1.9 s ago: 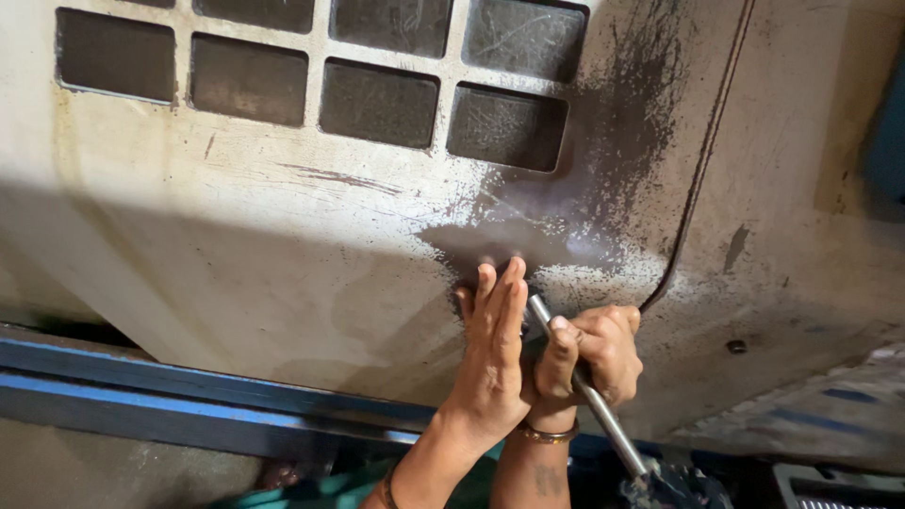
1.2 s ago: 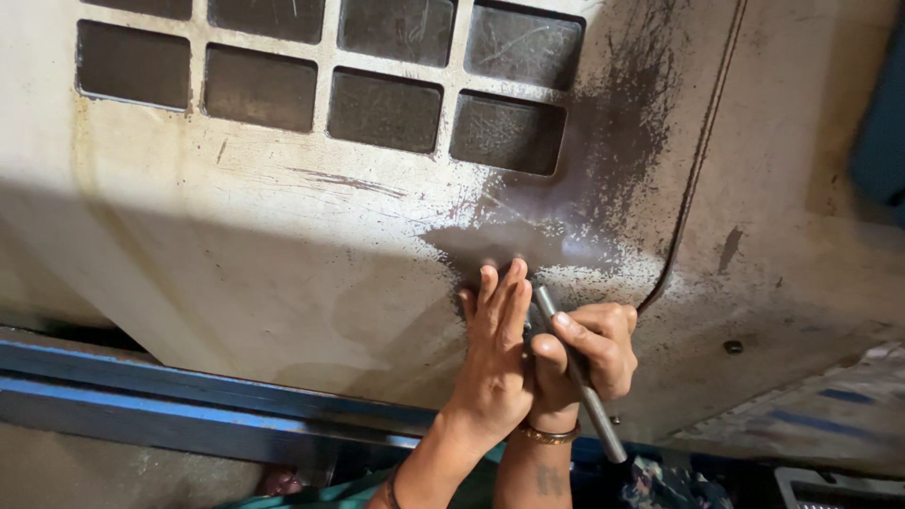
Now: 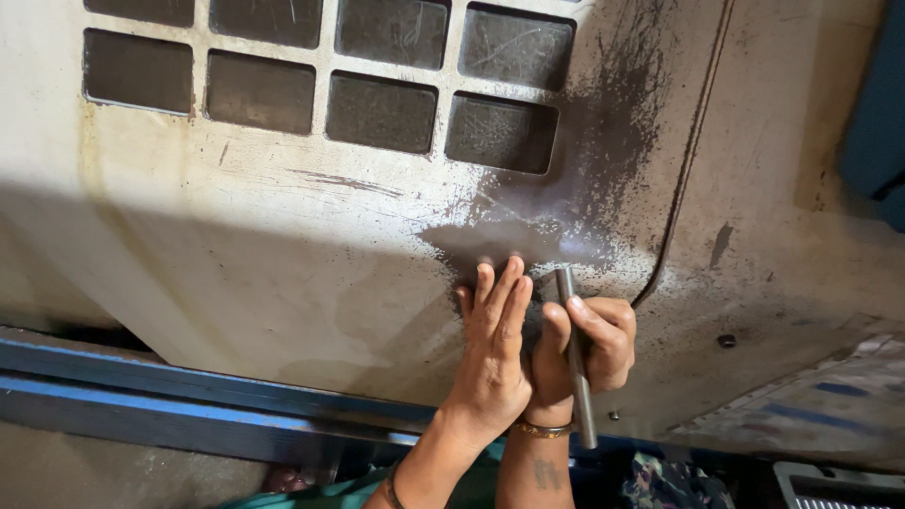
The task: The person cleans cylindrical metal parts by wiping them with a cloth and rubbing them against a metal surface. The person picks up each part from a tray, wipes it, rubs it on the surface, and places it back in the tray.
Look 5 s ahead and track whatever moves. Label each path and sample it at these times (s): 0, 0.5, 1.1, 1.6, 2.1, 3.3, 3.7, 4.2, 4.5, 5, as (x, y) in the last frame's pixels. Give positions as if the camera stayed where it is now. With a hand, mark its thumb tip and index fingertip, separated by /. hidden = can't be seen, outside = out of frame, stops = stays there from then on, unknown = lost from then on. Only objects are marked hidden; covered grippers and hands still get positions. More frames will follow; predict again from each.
steel rod: (577, 358) (585, 357) (588, 357) (641, 404) (650, 405) (603, 390) (605, 378) (633, 406) (623, 407) (609, 394)
left hand: (528, 330)/(524, 281) (505, 338)/(526, 281) (511, 332)/(527, 279) (522, 332)/(536, 286) (518, 335)/(544, 292) (521, 337)/(537, 294) (525, 334)/(541, 292) (524, 338)/(540, 294) (520, 340)/(533, 293) (515, 340)/(532, 294)
right hand: (547, 300)/(575, 305) (569, 295)/(587, 308) (575, 294)/(592, 308) (631, 326)/(644, 343) (626, 316)/(636, 332) (551, 308)/(570, 314) (548, 310)/(562, 312) (548, 356)/(580, 334) (541, 369)/(580, 342) (531, 351)/(572, 329)

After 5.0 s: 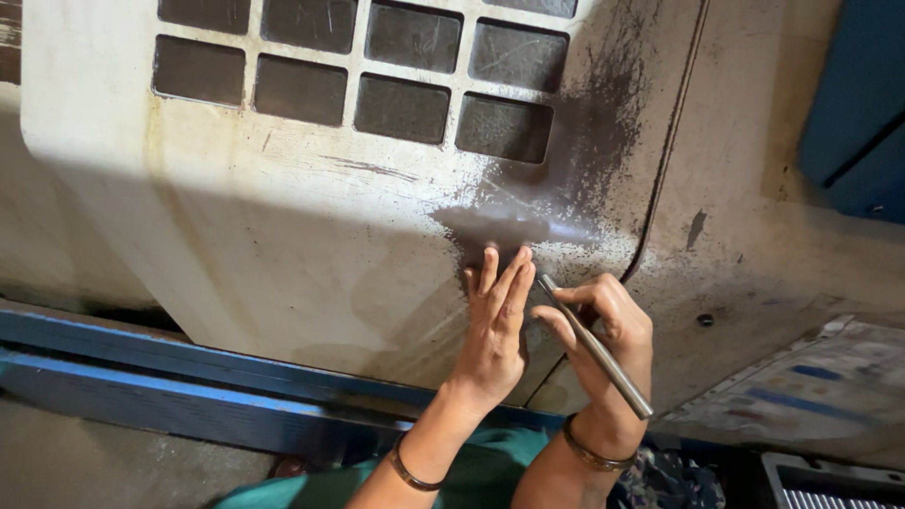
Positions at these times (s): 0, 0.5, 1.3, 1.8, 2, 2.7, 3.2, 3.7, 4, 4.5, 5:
steel rod: (594, 345) (593, 346) (578, 329) (613, 334) (632, 339) (585, 326) (571, 320) (586, 331) (601, 341) (595, 346) (593, 341)
right hand: (529, 311)/(563, 291) (527, 305)/(564, 288) (518, 289)/(556, 273) (564, 279)/(594, 277) (582, 281)/(611, 282) (537, 274)/(566, 270) (520, 275)/(545, 268) (523, 295)/(553, 276) (538, 306)/(570, 290) (532, 317)/(564, 297) (529, 302)/(563, 288)

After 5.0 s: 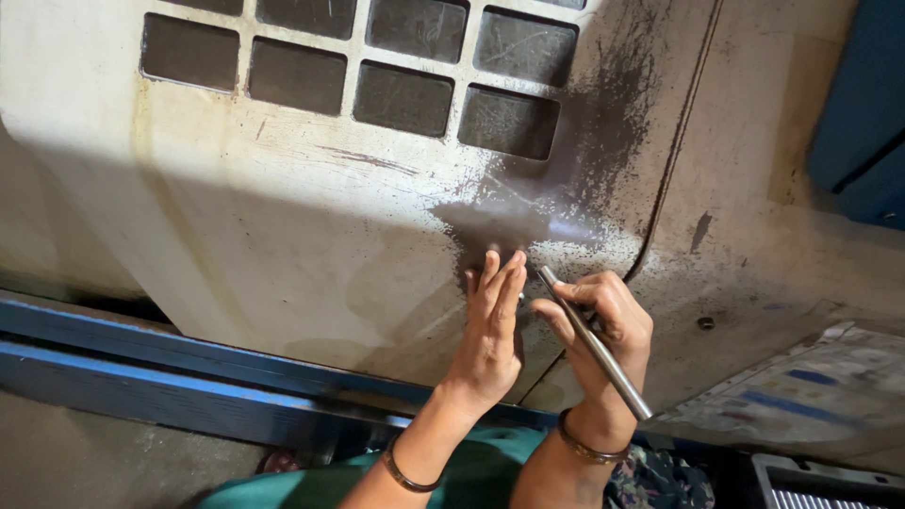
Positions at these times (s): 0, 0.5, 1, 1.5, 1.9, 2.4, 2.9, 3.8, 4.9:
steel rod: (595, 344) (575, 332) (576, 328) (588, 327) (590, 327) (604, 330) (619, 333) (636, 337) (661, 346)
right hand: (529, 303)/(565, 289) (509, 296)/(545, 276) (516, 284)/(553, 271) (530, 280)/(567, 268) (534, 281)/(572, 269) (549, 280)/(586, 274) (568, 283)/(600, 277) (583, 283)/(615, 281) (639, 291)/(655, 274)

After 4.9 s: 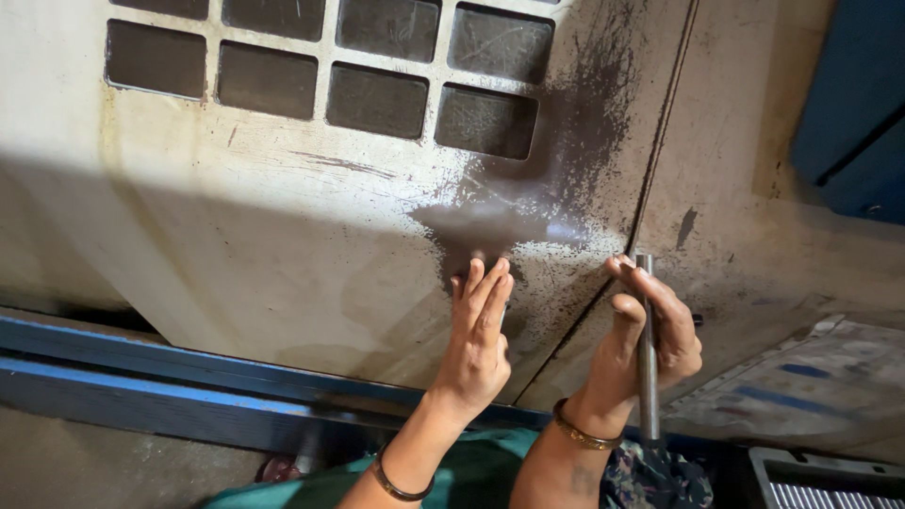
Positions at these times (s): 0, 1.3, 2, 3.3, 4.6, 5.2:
steel rod: (648, 349) (607, 329) stops
right hand: (624, 294)/(641, 276) (592, 287)/(603, 263) stops

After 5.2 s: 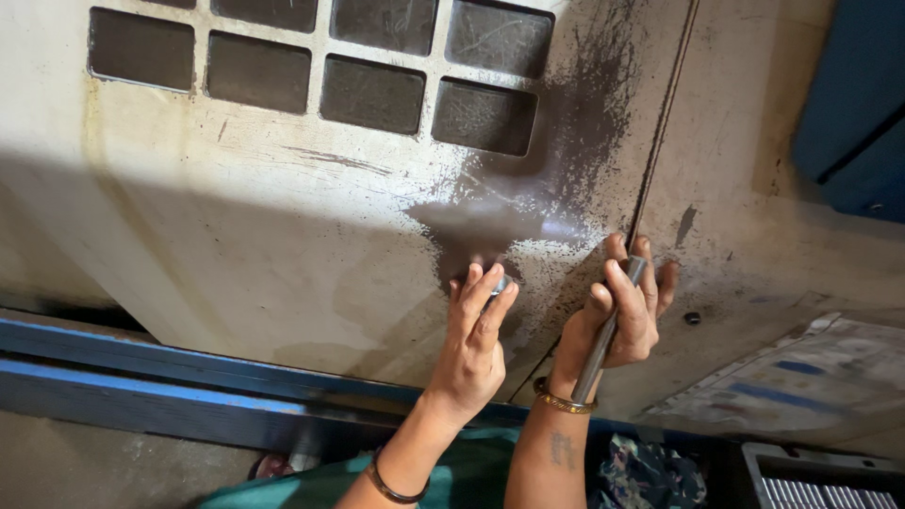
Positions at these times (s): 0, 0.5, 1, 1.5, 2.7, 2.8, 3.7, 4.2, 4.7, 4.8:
steel rod: (608, 329) (609, 329) (608, 330) (608, 330) (588, 325) (584, 323) (579, 355) (573, 239) (497, 166) (486, 158)
sliding machine door with window grid: (358, 181) (358, 181) (358, 181) (358, 181) (358, 181) (367, 183) (286, 166) (230, 174) (224, 168) (221, 169)
left hand: (487, 315)/(516, 285) (488, 317)/(515, 287) (488, 317)/(515, 288) (485, 319)/(515, 289) (498, 326)/(517, 297) (504, 334)/(524, 303) (407, 316)/(433, 283) (367, 310)/(392, 284) (357, 312)/(382, 286) (356, 312)/(380, 286)
right hand: (598, 286)/(604, 263) (598, 286)/(605, 261) (597, 285)/(602, 263) (599, 288)/(603, 263) (603, 288)/(608, 266) (600, 288)/(603, 265) (558, 366)/(521, 286) (548, 215)/(531, 200) (486, 150)/(478, 133) (476, 144)/(467, 127)

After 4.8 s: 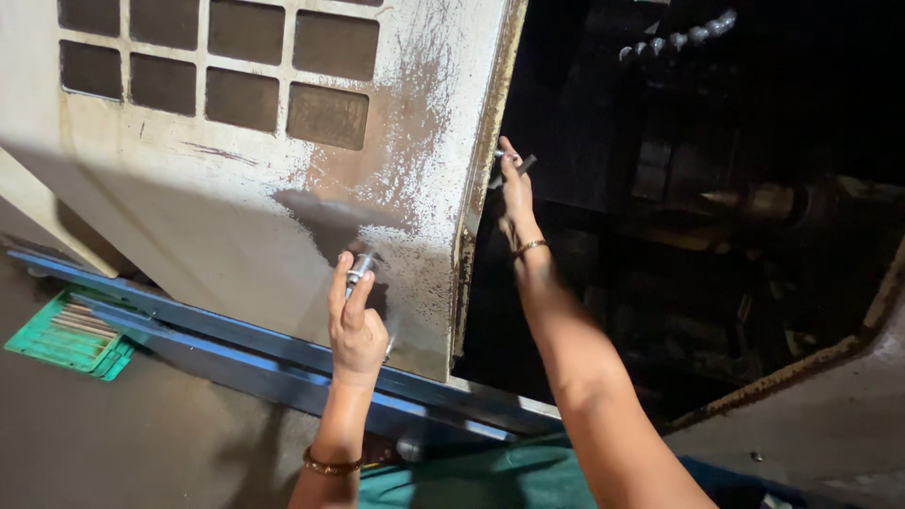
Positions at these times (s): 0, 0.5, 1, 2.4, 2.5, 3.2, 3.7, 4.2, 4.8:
steel rod: (518, 170) (523, 193) (527, 171) (501, 158) (501, 159) (500, 162) (502, 160) (502, 160) hidden
steel rod: (503, 154) (548, 171) hidden (491, 178) (491, 177) (490, 183) (493, 203) (776, 227) hidden
sliding machine door with window grid: (252, 177) (256, 175) (260, 173) (253, 173) (249, 172) (243, 182) (250, 181) (327, 198) (373, 210)
left hand: (357, 301)/(366, 275) (360, 300)/(370, 275) (363, 299)/(372, 278) (352, 298)/(362, 271) (353, 298)/(363, 270) (352, 296)/(361, 275) (360, 283)/(366, 264) (370, 290)/(377, 259) (429, 314)/(442, 286)
right hand: (506, 157)/(501, 141) (586, 155)/(537, 163) (518, 146)/(504, 182) (471, 180)/(528, 158) (470, 177)/(527, 154) (476, 178)/(528, 155) (488, 206)/(514, 180) (787, 220)/(783, 176) outside

